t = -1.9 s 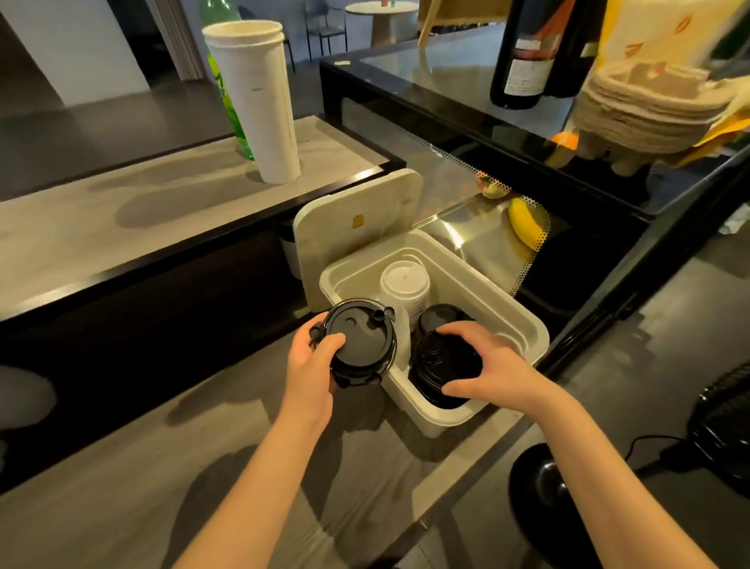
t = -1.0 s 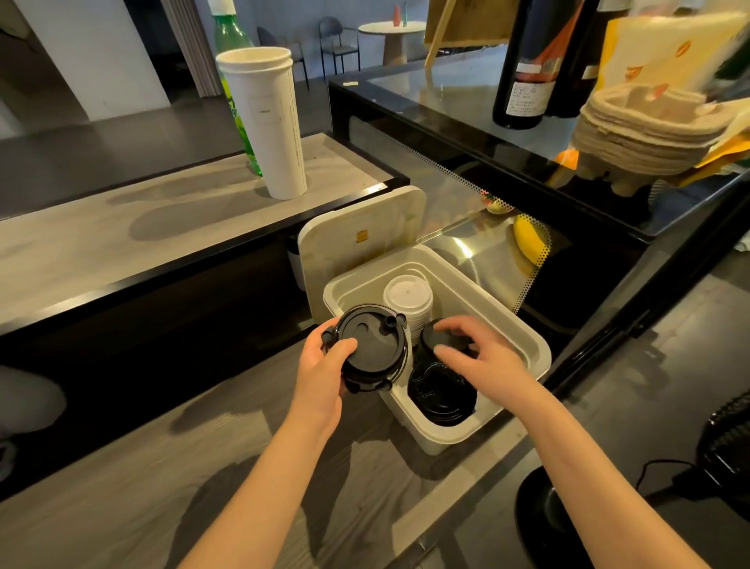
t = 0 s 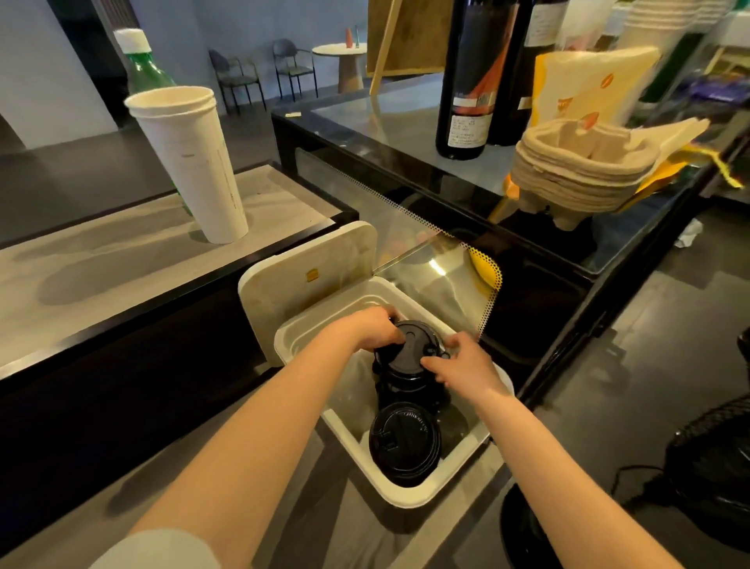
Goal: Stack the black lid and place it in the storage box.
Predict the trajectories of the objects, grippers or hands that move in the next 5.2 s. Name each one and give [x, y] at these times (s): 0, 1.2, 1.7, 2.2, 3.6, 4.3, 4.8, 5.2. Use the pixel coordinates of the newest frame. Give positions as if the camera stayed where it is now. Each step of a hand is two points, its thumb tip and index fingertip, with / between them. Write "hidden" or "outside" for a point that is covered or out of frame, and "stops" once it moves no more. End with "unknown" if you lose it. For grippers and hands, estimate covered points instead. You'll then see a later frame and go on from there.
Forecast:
stack of black lids with tabs: [409, 350] [406, 366] [406, 369] [412, 364] stops
left hand: [403, 339]/[399, 320] [389, 366]/[397, 357] [371, 350]/[375, 327] [140, 454]/[137, 413] outside outside outside outside
right hand: [416, 357]/[440, 345] [408, 384]/[408, 348] [405, 360]/[407, 331] [195, 429]/[192, 390] outside outside outside outside

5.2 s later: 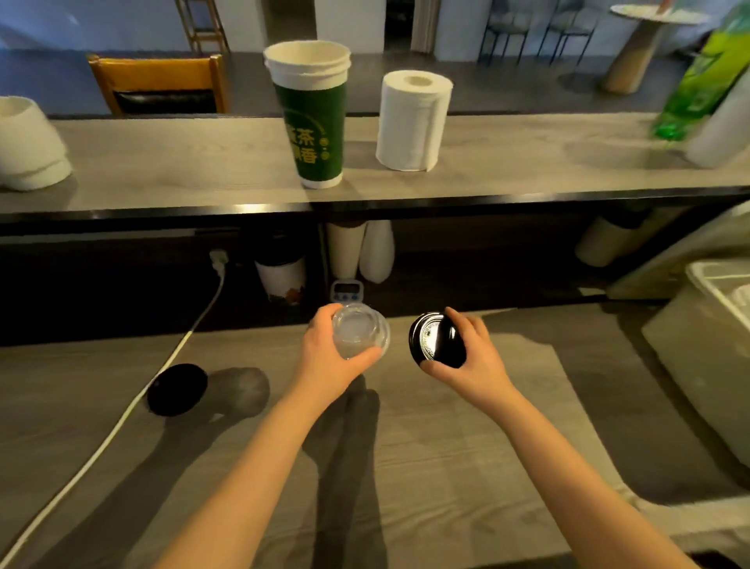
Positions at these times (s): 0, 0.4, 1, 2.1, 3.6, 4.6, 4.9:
clear plastic dome lid: [360, 331] [537, 323] outside outside outside hidden hidden
glossy black cup lid: [437, 340] [662, 348] outside outside stops
flat black cup lid: [177, 389] [177, 389] [177, 389] [177, 389] [177, 389] [177, 389] [192, 381]
left hand: [378, 349]/[345, 307] [581, 347]/[552, 295] outside outside [732, 316]/[703, 278] [283, 399]/[259, 363] [215, 392]/[169, 372]
right hand: [420, 362]/[445, 306] [636, 364]/[674, 315] outside outside outside [360, 381]/[355, 358] [313, 381]/[310, 360]

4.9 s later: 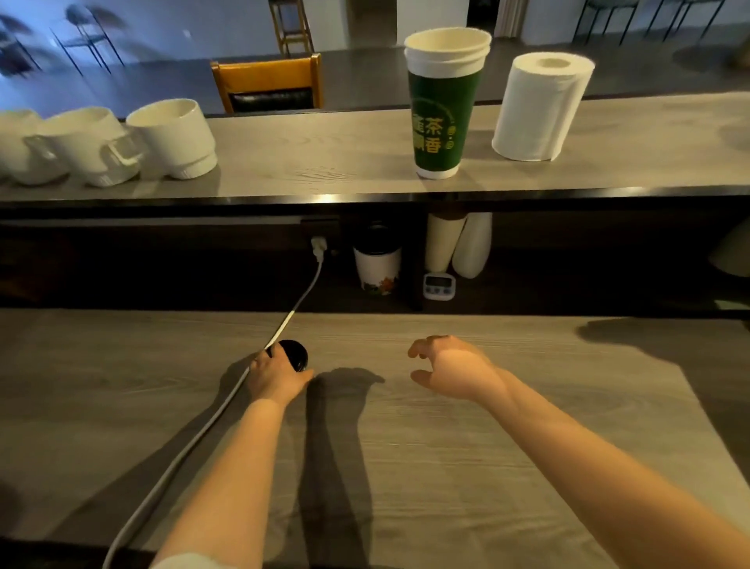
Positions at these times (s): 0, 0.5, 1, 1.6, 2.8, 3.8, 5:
flat black cup lid: [287, 358] [290, 360] [394, 338] [602, 357] outside outside outside
left hand: [314, 370]/[274, 347] [310, 368]/[290, 352] [406, 361]/[382, 296] [571, 355]/[573, 323] outside outside outside
right hand: [411, 370]/[406, 349] [400, 373]/[397, 356] [400, 338]/[406, 325] [615, 360]/[610, 326] outside outside outside

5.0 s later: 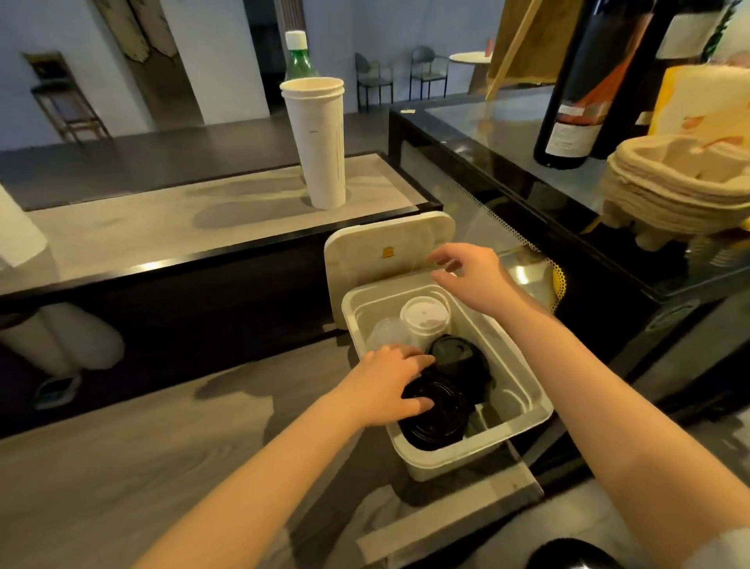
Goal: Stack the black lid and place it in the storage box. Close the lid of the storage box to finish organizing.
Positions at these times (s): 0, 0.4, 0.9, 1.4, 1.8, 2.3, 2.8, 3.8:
white storage box lid: [388, 258] [386, 259] [386, 259] [397, 237] [411, 254] [430, 316] [434, 341] [430, 349]
left hand: [431, 398]/[434, 350] [380, 243]/[366, 217] [372, 226]/[360, 231] [381, 191]/[367, 197] [396, 234]/[386, 224] [441, 394]/[437, 358] [452, 452]/[449, 415] [406, 360]/[385, 341]
right hand: [431, 273]/[427, 258] [425, 228]/[420, 198] [403, 226]/[410, 219] [412, 198]/[418, 204] [448, 251]/[435, 240] [506, 384]/[486, 353] [512, 428]/[489, 397] [451, 348]/[463, 315]

